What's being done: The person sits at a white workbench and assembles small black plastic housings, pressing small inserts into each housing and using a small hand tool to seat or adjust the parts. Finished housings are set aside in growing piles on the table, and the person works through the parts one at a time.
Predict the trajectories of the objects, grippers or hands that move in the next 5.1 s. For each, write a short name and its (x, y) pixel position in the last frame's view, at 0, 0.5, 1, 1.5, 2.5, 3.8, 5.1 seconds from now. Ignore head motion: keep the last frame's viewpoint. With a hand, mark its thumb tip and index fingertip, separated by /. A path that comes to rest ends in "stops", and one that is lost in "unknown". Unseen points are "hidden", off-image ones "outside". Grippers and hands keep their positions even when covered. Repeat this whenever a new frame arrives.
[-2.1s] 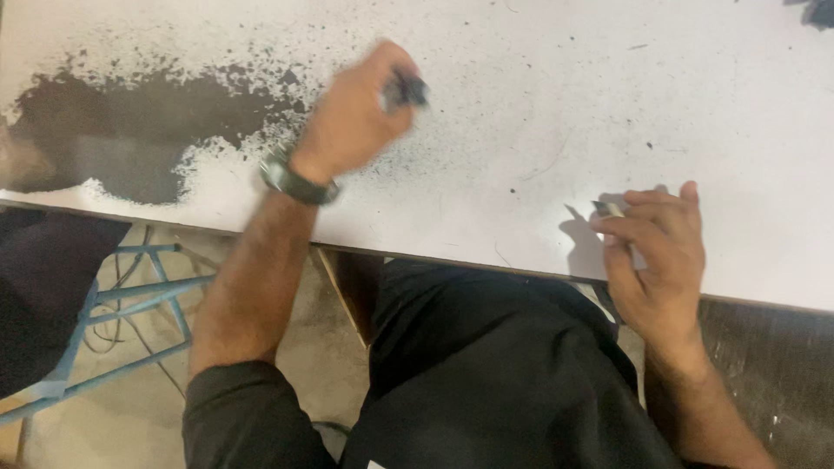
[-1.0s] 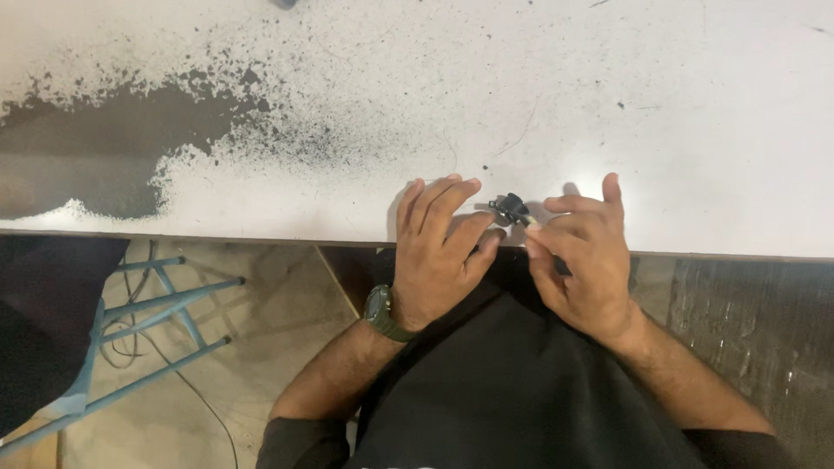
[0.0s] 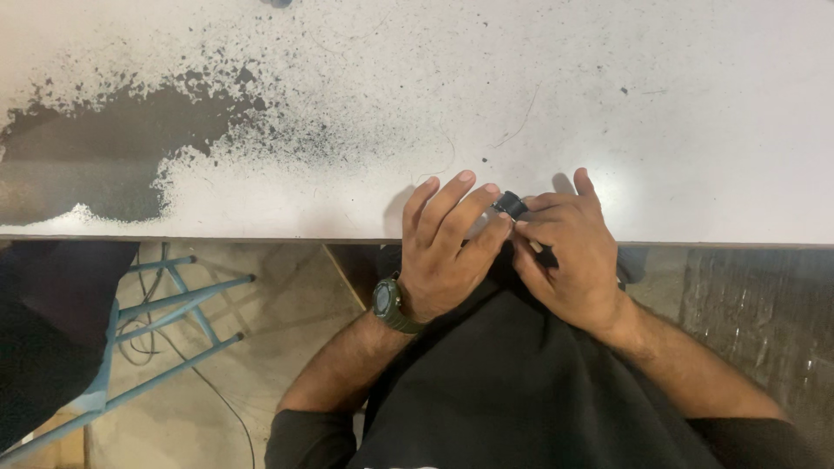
small cream-handled blade tool: (529, 238) (527, 239) (529, 240) (522, 232) (522, 179) (539, 244) (502, 145)
small black plastic housing: (509, 205) (510, 206) (507, 208) (506, 209) (510, 209) (519, 217) outside
left hand: (507, 222)/(502, 218) (496, 226)/(495, 224) (493, 225)/(490, 219) (493, 226)/(496, 220) (483, 218)/(484, 204) (501, 229)/(491, 225) (390, 61)/(400, 27)
right hand: (517, 238)/(524, 229) (514, 237)/(521, 228) (522, 237)/(525, 230) (521, 232)/(522, 238) (506, 230)/(514, 194) (530, 239)/(538, 232) (494, 158)/(493, 122)

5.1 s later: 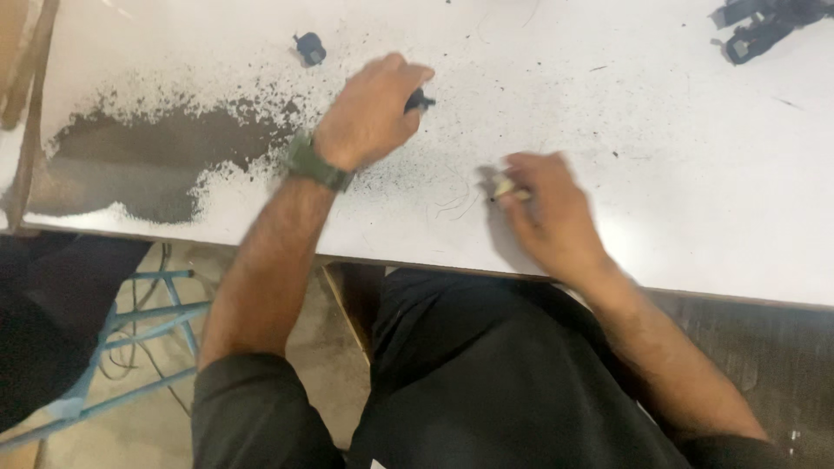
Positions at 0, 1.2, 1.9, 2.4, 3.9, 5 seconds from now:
small cream-handled blade tool: (508, 189) (554, 223) (539, 274) (540, 277) (539, 226) (546, 284)
small black plastic housing: (417, 100) (524, 233) (515, 235) (512, 235) (530, 237) (515, 248)
left hand: (415, 109)/(426, 83) (498, 258)/(500, 246) (504, 260)/(504, 254) (508, 258)/(505, 250) (490, 254)/(491, 248) (513, 264)/(502, 257)
right hand: (501, 200)/(502, 169) (529, 265)/(540, 238) (529, 269)/(534, 259) (531, 270)/(536, 265) (515, 266)/(529, 240) (536, 278)/(544, 271)

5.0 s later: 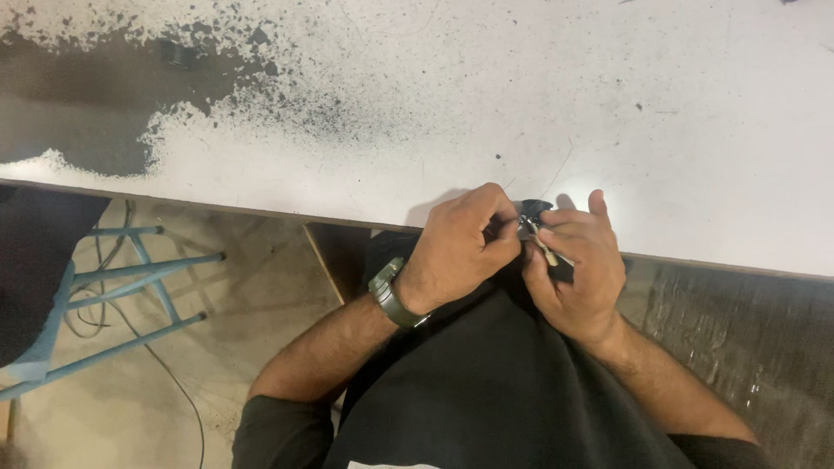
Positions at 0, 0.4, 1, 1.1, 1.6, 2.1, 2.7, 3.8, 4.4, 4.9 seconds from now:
small cream-handled blade tool: (546, 250) (557, 249) (619, 179) (608, 186) (539, 177) (545, 181) (539, 250) (536, 254) stops
small black plastic housing: (532, 215) (531, 213) (749, 25) stops
small black plastic housing: hidden hidden outside outside (520, 197) (526, 207) (521, 209) stops
left hand: (513, 228)/(502, 221) (521, 233)/(512, 223) outside (334, 1)/outside (509, 206)/(510, 157) (493, 230)/(501, 216) (499, 231)/(500, 224) (496, 225)/(493, 225) (500, 230)/(504, 226) (506, 227)/(505, 220)
right hand: (535, 243)/(547, 237) (545, 237)/(549, 233) (613, 203)/(619, 193) (599, 201)/(596, 192) (511, 225)/(524, 188) (516, 231)/(532, 203) (528, 244)/(535, 235) (523, 245)/(530, 239) stops

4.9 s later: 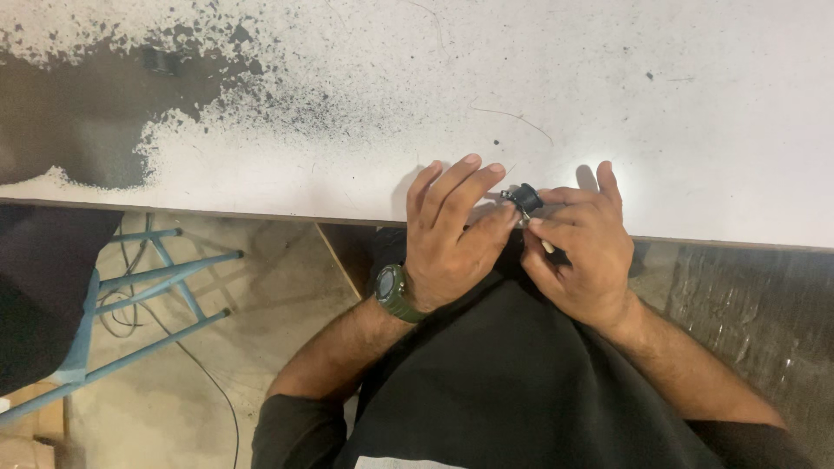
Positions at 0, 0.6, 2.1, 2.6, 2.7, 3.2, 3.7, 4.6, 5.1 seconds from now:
small cream-handled blade tool: (545, 242) (541, 233) (546, 179) (544, 243) (548, 243) (558, 246) (557, 219) (556, 169) (575, 221)
small black plastic housing: (524, 199) (524, 201) (520, 205) (533, 210) (535, 209) (538, 209) outside stops
small black plastic housing: (159, 60) (159, 60) (159, 60) (159, 60) (159, 60) (159, 60) (159, 60) (554, 213) (565, 211)
left hand: (511, 214)/(509, 207) (511, 221)/(511, 209) (487, 214)/(488, 205) (511, 226)/(500, 221) (514, 227)/(503, 222) (513, 224)/(505, 220) (413, 153)/(397, 137) (517, 224)/(531, 193) (518, 228)/(520, 214)
right hand: (531, 233)/(536, 229) (539, 229)/(542, 232) (519, 228)/(528, 196) (536, 240)/(548, 230) (538, 238)/(547, 231) (546, 232)/(554, 228) (706, 152)/(726, 126) (529, 226)/(541, 183) (554, 235)/(556, 228)

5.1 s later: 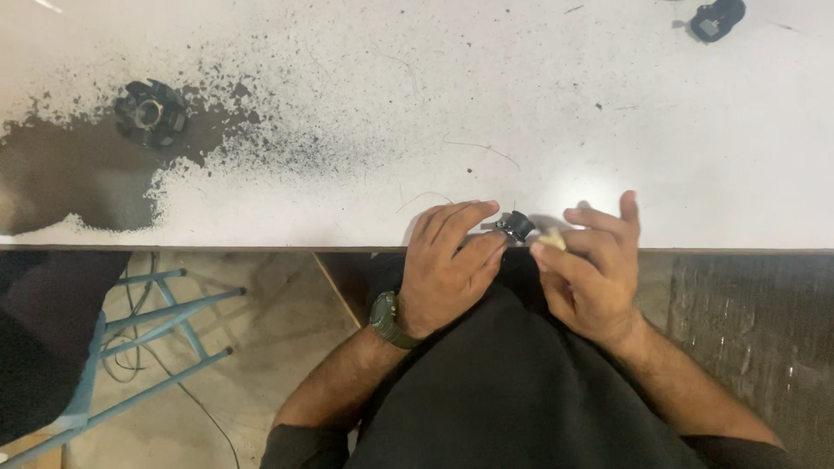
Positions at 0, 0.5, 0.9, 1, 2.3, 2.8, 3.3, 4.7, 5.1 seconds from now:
small cream-handled blade tool: (551, 238) (538, 264) (536, 265) (536, 265) (535, 203) (532, 206) (541, 239) (445, 287) (576, 201)
round black stator with metal centre: (151, 113) (151, 113) (151, 113) (151, 113) (151, 113) (151, 113) (151, 113) (249, 119) (454, 183)
left hand: (499, 248)/(499, 234) (500, 244)/(499, 241) (500, 241)/(496, 237) (493, 242)/(492, 236) (481, 235)/(476, 227) (490, 238)/(491, 226) (491, 240)/(483, 234) (283, 167)/(183, 86) (460, 229)/(443, 137)
right hand: (534, 253)/(533, 246) (527, 257)/(531, 250) (524, 256)/(528, 250) (525, 256)/(529, 250) (507, 243)/(519, 213) (509, 250)/(517, 220) (530, 251)/(533, 240) (455, 297)/(457, 285) (571, 209)/(584, 206)

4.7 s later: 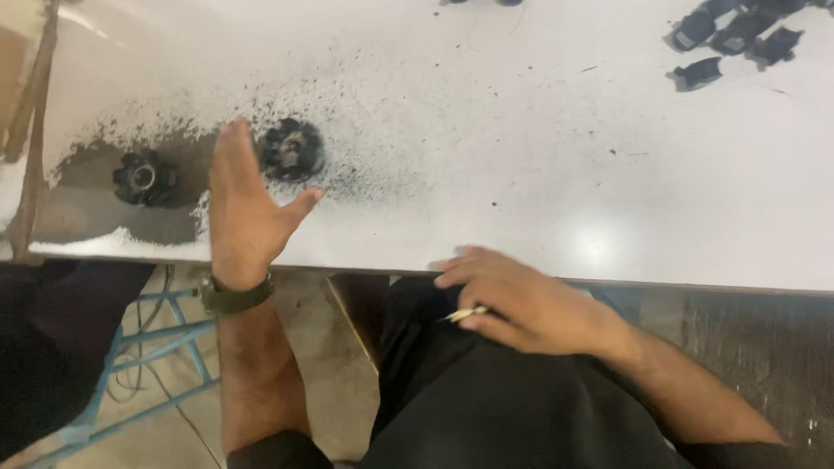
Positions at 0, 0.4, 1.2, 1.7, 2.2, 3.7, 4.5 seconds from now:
small cream-handled blade tool: (465, 313) (591, 236) (569, 277) (565, 274) (570, 274) (570, 254) (557, 269)
round black stator with metal centre: (292, 150) (478, 215) (535, 247) stops
left hand: (316, 194)/(236, 119) (479, 258)/(469, 173) (532, 261)/(529, 242) (533, 268)/(533, 251) (529, 254)/(523, 247) (527, 242)/(529, 226) (513, 252)/(511, 239)
right hand: (475, 323)/(477, 311) (586, 243)/(599, 241) (555, 272)/(568, 263) (553, 265)/(564, 255) (556, 269)/(568, 259) (552, 249)/(563, 240) (544, 263)/(555, 256)

